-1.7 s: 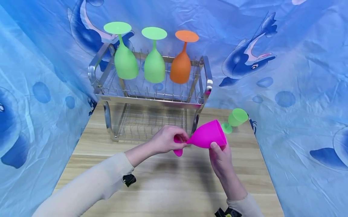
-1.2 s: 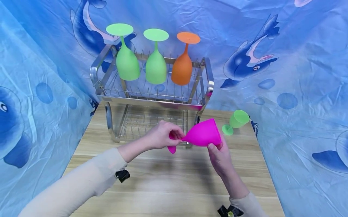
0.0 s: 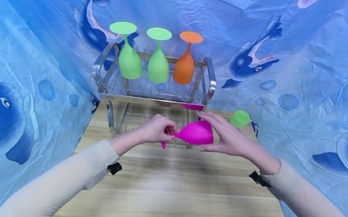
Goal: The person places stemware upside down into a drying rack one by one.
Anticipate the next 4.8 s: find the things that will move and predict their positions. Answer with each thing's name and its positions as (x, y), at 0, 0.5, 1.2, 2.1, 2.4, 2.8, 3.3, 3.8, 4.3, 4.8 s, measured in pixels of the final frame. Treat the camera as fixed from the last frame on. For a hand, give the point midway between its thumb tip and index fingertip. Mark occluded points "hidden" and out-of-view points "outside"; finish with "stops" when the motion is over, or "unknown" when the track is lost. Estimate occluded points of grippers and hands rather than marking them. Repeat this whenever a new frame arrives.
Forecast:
magenta plastic wine glass: (191, 134) (188, 134) (187, 134) (187, 134) (187, 134) (187, 134) (187, 134) (187, 133) (185, 132) (181, 131)
left hand: (171, 138) (170, 138) (168, 138) (169, 137) (170, 137) (169, 137) (169, 137) (170, 128) (148, 129) (162, 135)
right hand: (196, 133) (185, 137) (187, 137) (188, 137) (186, 138) (185, 137) (185, 137) (186, 136) (184, 135) (180, 133)

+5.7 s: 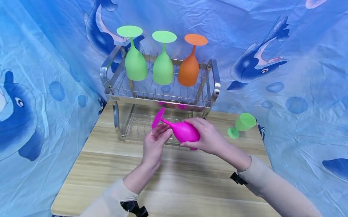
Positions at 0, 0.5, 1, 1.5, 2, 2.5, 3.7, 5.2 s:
magenta plastic wine glass: (182, 131) (181, 130) (180, 130) (177, 131) (173, 130) (170, 127) (154, 118) (125, 60)
left hand: (166, 128) (169, 127) (167, 127) (166, 128) (162, 125) (158, 122) (134, 106) (115, 39)
right hand: (180, 134) (178, 133) (177, 133) (173, 134) (170, 133) (167, 131) (196, 105) (215, 83)

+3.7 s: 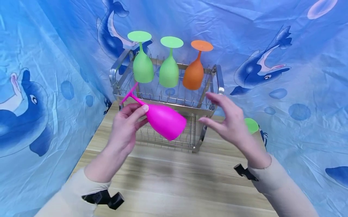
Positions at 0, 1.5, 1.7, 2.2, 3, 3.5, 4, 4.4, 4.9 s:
magenta plastic wine glass: (160, 118) (135, 63) (136, 63) (139, 69) (140, 75) (141, 75) (143, 76) stops
left hand: (142, 105) (126, 43) (127, 44) (134, 53) (134, 60) (135, 61) (138, 63) (135, 64) (121, 70)
right hand: (201, 106) (219, 87) (219, 86) (219, 87) (218, 88) (218, 87) (219, 88) (219, 88) (230, 93)

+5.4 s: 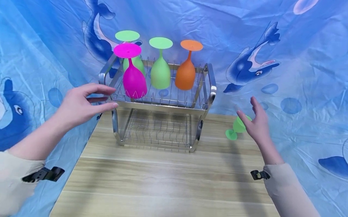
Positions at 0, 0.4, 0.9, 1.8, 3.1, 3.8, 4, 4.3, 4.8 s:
green plastic wine glass: (239, 126) (239, 126) (239, 126) (242, 124) (244, 123) (242, 131) (234, 133) (223, 137) (206, 137)
left hand: (111, 98) (121, 122) (135, 139) (148, 148) (155, 150) (170, 149) (176, 148) (184, 146) (186, 142)
right hand: (244, 104) (251, 118) (248, 125) (245, 123) (246, 123) (248, 134) (243, 137) (231, 139) (213, 135)

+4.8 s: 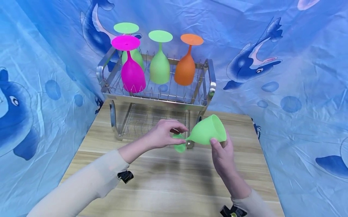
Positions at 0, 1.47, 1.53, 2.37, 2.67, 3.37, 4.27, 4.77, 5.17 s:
green plastic wine glass: (203, 133) (189, 133) (189, 134) (184, 137) (183, 138) (182, 137) (181, 129) (181, 126) (181, 120)
left hand: (184, 138) (172, 138) (171, 139) (165, 140) (165, 140) (165, 138) (153, 121) (140, 126) (143, 118)
right hand: (211, 132) (207, 128) (207, 128) (184, 139) (182, 139) (182, 138) (182, 131) (182, 127) (182, 123)

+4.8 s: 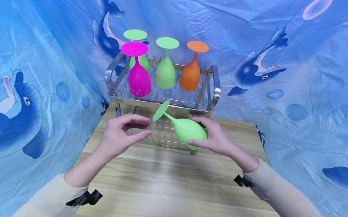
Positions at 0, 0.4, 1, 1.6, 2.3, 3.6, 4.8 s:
green plastic wine glass: (185, 130) (185, 124) (178, 128) (173, 136) (170, 137) (168, 138) (167, 135)
left hand: (146, 128) (149, 121) (161, 113) (160, 117) (158, 117) (157, 117) (158, 111)
right hand: (186, 131) (186, 126) (178, 131) (172, 138) (170, 139) (168, 141) (173, 135)

